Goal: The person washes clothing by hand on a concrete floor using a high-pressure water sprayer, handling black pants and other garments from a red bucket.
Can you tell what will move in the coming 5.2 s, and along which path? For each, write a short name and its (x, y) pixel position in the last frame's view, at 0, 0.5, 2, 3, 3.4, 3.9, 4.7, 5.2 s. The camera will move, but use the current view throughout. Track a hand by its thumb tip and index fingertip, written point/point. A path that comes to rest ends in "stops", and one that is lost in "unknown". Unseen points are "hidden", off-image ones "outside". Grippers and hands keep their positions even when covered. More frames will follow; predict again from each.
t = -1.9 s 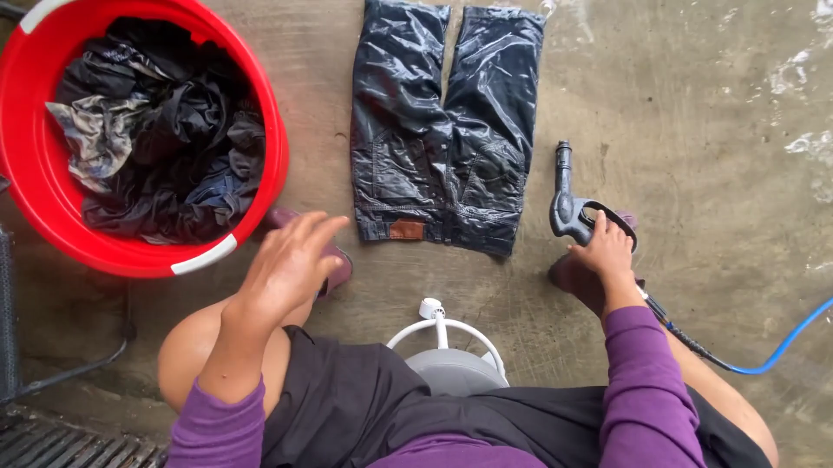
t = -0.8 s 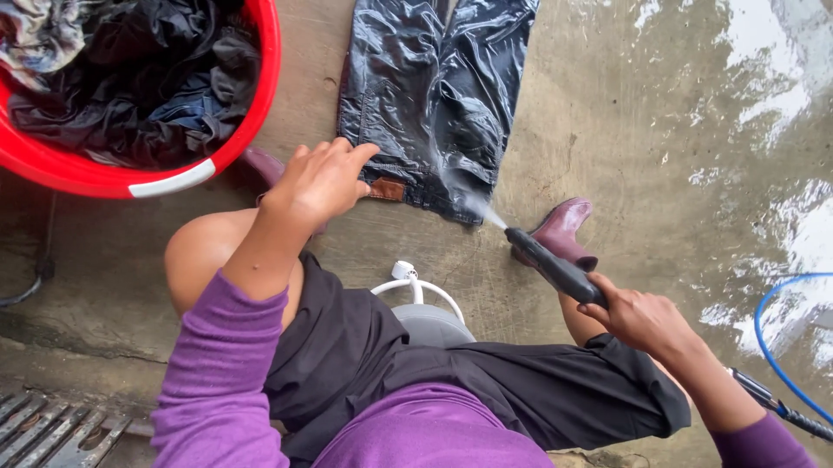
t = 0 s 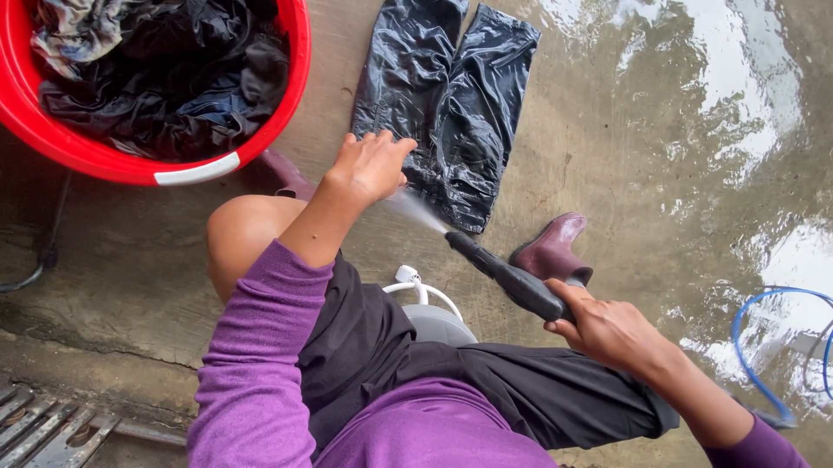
black pressure washer spray gun: (518, 283) (619, 250) (570, 216) (613, 209) (629, 191) (598, 183) (567, 177) (616, 140)
right hand: (547, 322)/(544, 283) (629, 274)/(634, 287) (580, 236)/(588, 235) (618, 226)/(626, 230) (635, 209)/(644, 221) (609, 201)/(615, 209) (575, 193)/(587, 206) (622, 160)/(624, 175)

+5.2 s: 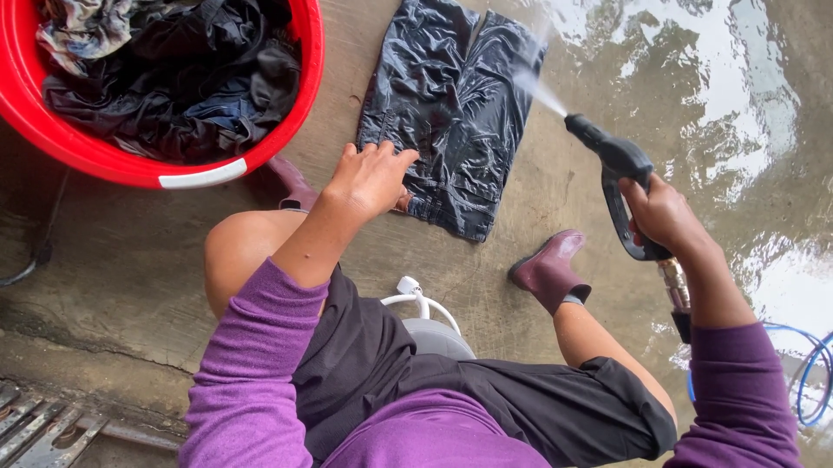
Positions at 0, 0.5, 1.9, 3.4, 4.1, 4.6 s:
black pressure washer spray gun: (621, 161) (586, 209) (555, 242) (518, 266) (579, 213) (544, 230)
right hand: (625, 181)/(626, 195) (596, 224)/(602, 236) (571, 271)/(591, 270) (544, 295)/(544, 273) (587, 240)/(595, 248) (565, 254)/(568, 252)

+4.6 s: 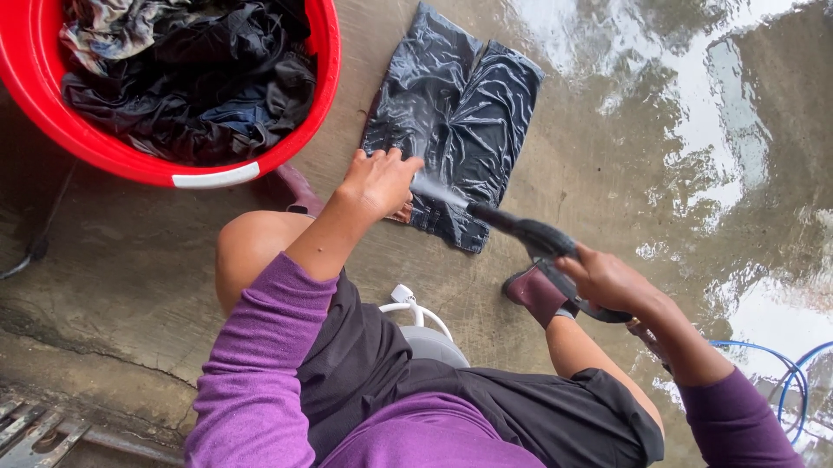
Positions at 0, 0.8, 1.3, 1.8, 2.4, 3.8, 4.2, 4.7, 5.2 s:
dark denim shorts with brown patch: (450, 130) (450, 130) (450, 130) (460, 142) (475, 148) (474, 155) (460, 170) (452, 172) (450, 170)
black pressure washer spray gun: (540, 239) (524, 223) (529, 226) (590, 253) (568, 273) (568, 230) (565, 237) (575, 241) (529, 252)
left hand: (409, 194)/(418, 166) (401, 189)/(412, 158) (386, 150)/(376, 139) (379, 210)/(363, 198) (433, 236)/(435, 234) (426, 247)/(427, 251) (431, 257)/(433, 261) (398, 240)/(395, 242) (411, 251)/(410, 253)
right hand: (560, 262)/(562, 262) (539, 250)/(549, 251) (545, 254)/(551, 252) (608, 287)/(610, 279) (592, 307)/(599, 309) (581, 255)/(591, 260) (584, 265)/(590, 268) (592, 273)/(599, 275) (555, 285)/(564, 280)

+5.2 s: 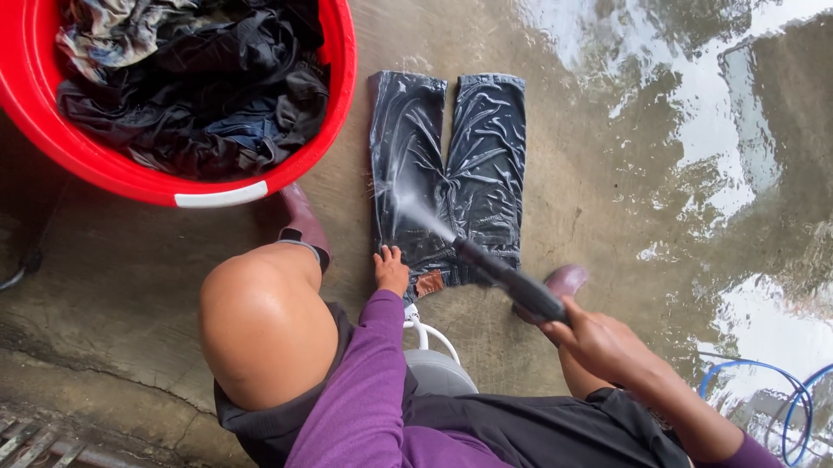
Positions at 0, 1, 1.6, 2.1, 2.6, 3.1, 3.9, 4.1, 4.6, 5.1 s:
dark denim shorts with brown patch: (446, 185) (439, 188) (439, 183) (431, 192) (426, 197) (432, 203) (437, 201) (446, 206) (452, 192) (443, 189)
black pressure washer spray gun: (523, 289) (562, 288) (631, 246) (635, 279) (659, 205) (617, 214) (596, 227) (593, 230) (572, 223) (634, 221)
left hand: (403, 269)/(402, 270) (441, 285)/(446, 281) (444, 277)/(440, 276) (472, 276)/(472, 269) (473, 305)/(463, 291) (465, 321)/(454, 303) (387, 226)/(355, 204) (423, 234)/(424, 217) (460, 239)/(436, 213) (453, 242)/(424, 207)
right hand: (549, 328)/(559, 320) (584, 329)/(594, 333) (639, 296)/(639, 297) (645, 325)/(658, 347) (655, 261)/(659, 285) (608, 272)/(617, 278) (599, 283)/(606, 290) (592, 285)/(602, 290) (573, 287)/(578, 295) (614, 287)/(622, 255)

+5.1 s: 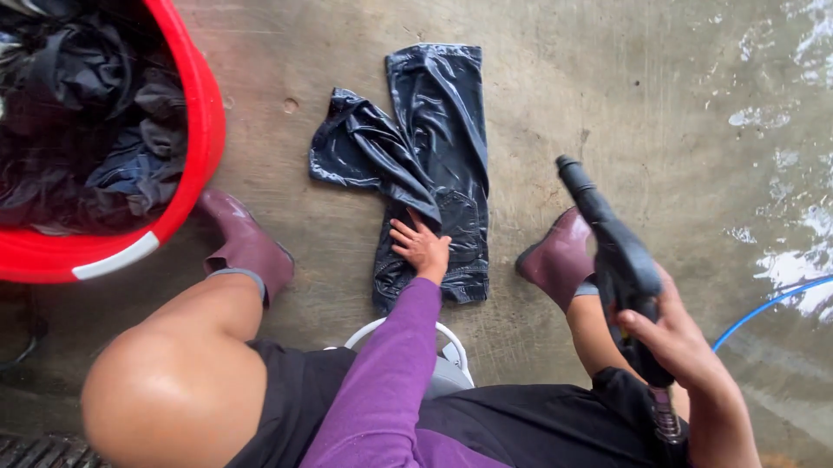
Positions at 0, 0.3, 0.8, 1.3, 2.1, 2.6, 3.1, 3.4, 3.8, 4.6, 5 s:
dark denim shorts with brown patch: (427, 179) (405, 165) (350, 102) (53, 194) outside stops
black pressure washer spray gun: (621, 266) (596, 263) (667, 317) (606, 265) (533, 266) (516, 266) (537, 331) stops
thin black garment: (72, 81) (72, 81) (72, 81) (72, 81) (113, 75) outside outside outside (577, 118) (520, 187) (523, 126)
left hand: (450, 236)/(407, 208) (396, 224)/(391, 196) (258, 105)/(258, 16) unknown
right hand: (623, 314)/(638, 261) (602, 318)/(617, 251) (628, 301)/(648, 236) (603, 264)/(618, 222) (540, 285)/(549, 243) (515, 278)/(524, 234) (519, 255)/(532, 205) (567, 227)/(679, 133) (516, 193)/(649, 102) (663, 209)/(714, 139) (747, 86)/(741, 76)

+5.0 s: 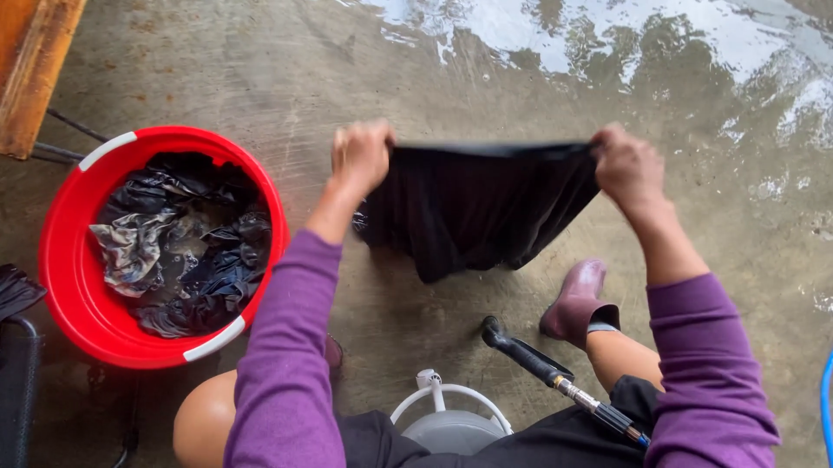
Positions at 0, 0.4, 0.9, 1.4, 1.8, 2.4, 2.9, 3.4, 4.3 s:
black pressure washer spray gun: (523, 355) (523, 355) (536, 358) (560, 318) (620, 304) (509, 330) (518, 340) (508, 325) (496, 315)
thin black garment: (475, 205) (464, 190) (451, 172) (437, 177) stops

